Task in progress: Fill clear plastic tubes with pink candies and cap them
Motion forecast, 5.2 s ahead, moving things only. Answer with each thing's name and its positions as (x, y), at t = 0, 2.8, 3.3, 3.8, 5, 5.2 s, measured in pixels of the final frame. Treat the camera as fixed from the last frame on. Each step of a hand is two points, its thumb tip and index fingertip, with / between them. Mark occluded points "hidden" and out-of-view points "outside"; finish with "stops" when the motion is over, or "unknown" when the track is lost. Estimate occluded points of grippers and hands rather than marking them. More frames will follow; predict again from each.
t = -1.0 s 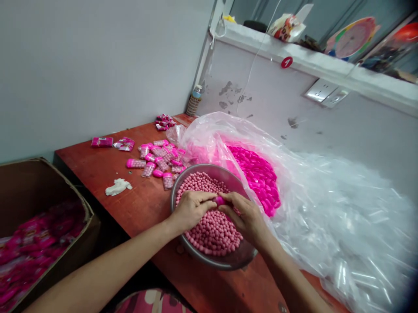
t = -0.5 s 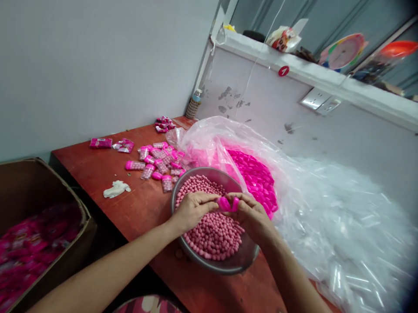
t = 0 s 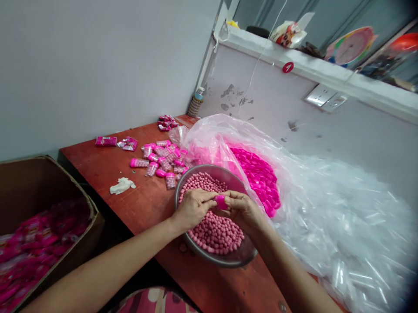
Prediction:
right hand: (224, 200)/(221, 197) outside outside outside outside outside

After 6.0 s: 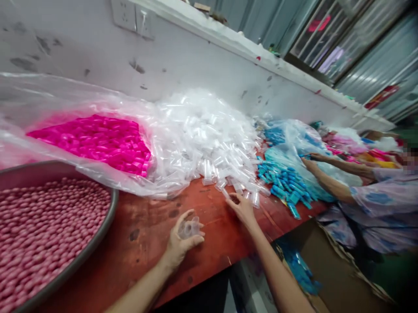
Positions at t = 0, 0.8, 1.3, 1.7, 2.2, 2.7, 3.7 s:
bunch of clear plastic tubes: (189, 229) (151, 277) outside (42, 223) (18, 248) hidden hidden
left hand: (202, 237)/(192, 212) (138, 304)/(151, 217) (53, 250)/(124, 226) unknown
right hand: (228, 200)/(228, 197) outside/(146, 250) outside/(50, 296) (48, 235)/(34, 217) (19, 266)/(23, 265) unknown

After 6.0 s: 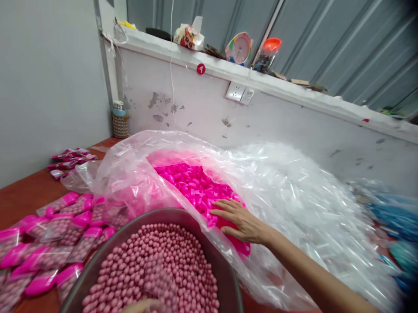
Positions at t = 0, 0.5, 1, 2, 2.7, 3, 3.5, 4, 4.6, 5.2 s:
pink tube cap: hidden hidden hidden outside outside (144, 302) (126, 289) hidden hidden hidden
clear tube of pink candies: hidden hidden hidden hidden hidden hidden hidden (151, 280) outside outside
right hand: (223, 230)/(212, 215) (216, 189)/(219, 192) (202, 193)/(197, 190) outside outside/(142, 301) outside/(139, 292) outside/(159, 250) (158, 294)/(161, 270) outside/(157, 300) outside

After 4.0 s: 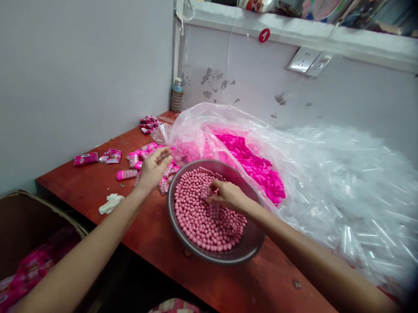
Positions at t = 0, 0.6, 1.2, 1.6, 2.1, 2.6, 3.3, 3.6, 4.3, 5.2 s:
clear tube of pink candies: (206, 192) (218, 196) (220, 202) (212, 194) (214, 194) (213, 189) (214, 193) (216, 200) (218, 203) (220, 208)
pink tube cap: hidden hidden hidden hidden hidden (248, 159) (226, 196) (224, 197) (226, 198) (225, 202)
left hand: (173, 158)/(171, 148) (217, 199)/(222, 192) (219, 203)/(224, 196) (213, 192)/(213, 185) (214, 193)/(214, 187) (214, 189)/(216, 183) (214, 193)/(218, 187) (219, 201)/(226, 195) (217, 199)/(224, 191) (220, 203)/(229, 194)
right hand: (211, 199)/(212, 191) (222, 205)/(219, 188) (224, 210)/(221, 203) (259, 174)/(254, 173) (254, 161)/(255, 164) (248, 157)/(246, 157) (228, 194)/(223, 185) (225, 204)/(225, 198) (232, 210)/(226, 194) (225, 197)/(217, 197)

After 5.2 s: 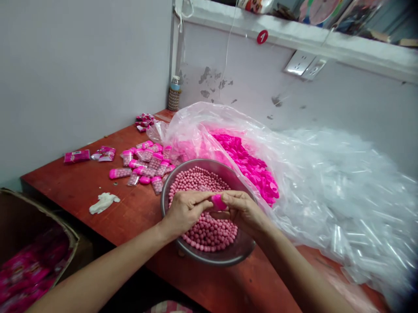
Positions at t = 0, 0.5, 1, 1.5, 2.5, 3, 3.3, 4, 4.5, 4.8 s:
clear tube of pink candies: hidden (209, 207) (214, 202) (217, 204) (216, 211) (220, 218) (218, 210) (207, 199) hidden hidden
pink tube cap: hidden hidden hidden (277, 185) (222, 203) (228, 214) (223, 202) (210, 186) hidden hidden
left hand: (214, 203)/(223, 194) (178, 160)/(174, 142) (220, 208)/(222, 194) (222, 208)/(221, 200) (221, 216)/(225, 213) (224, 220)/(223, 227) (218, 207)/(222, 210) (211, 194)/(214, 191) (185, 162)/(184, 153) (199, 189)/(202, 177)
right hand: (219, 196)/(211, 196) (215, 209)/(212, 201) (219, 206)/(220, 201) (273, 186)/(278, 187) (231, 217)/(225, 212) (234, 219)/(220, 193) (229, 213)/(223, 190) (205, 215)/(219, 179) (214, 196)/(214, 192) (201, 195)/(206, 192)

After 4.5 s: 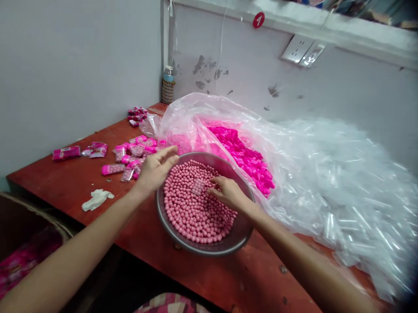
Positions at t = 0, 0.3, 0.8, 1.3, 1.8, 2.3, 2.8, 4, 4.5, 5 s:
clear tube of pink candies: (199, 187) (197, 184) (205, 194) (201, 191) (201, 194) (208, 199) (207, 200) hidden hidden hidden
pink tube cap: hidden hidden hidden hidden (261, 173) (217, 195) (214, 197) hidden hidden hidden
left hand: (178, 156)/(177, 147) (193, 182)/(196, 171) (206, 196)/(211, 196) (208, 189)/(210, 183) (209, 191)/(211, 188) (215, 201)/(222, 200) (212, 200)/(219, 199) unknown
right hand: (209, 190)/(209, 186) (196, 189)/(202, 186) (211, 203)/(209, 195) (234, 208)/(230, 195) (256, 172)/(258, 174) (220, 201)/(216, 193) (215, 204)/(212, 200) (234, 201)/(226, 182) (407, 302)/outside outside

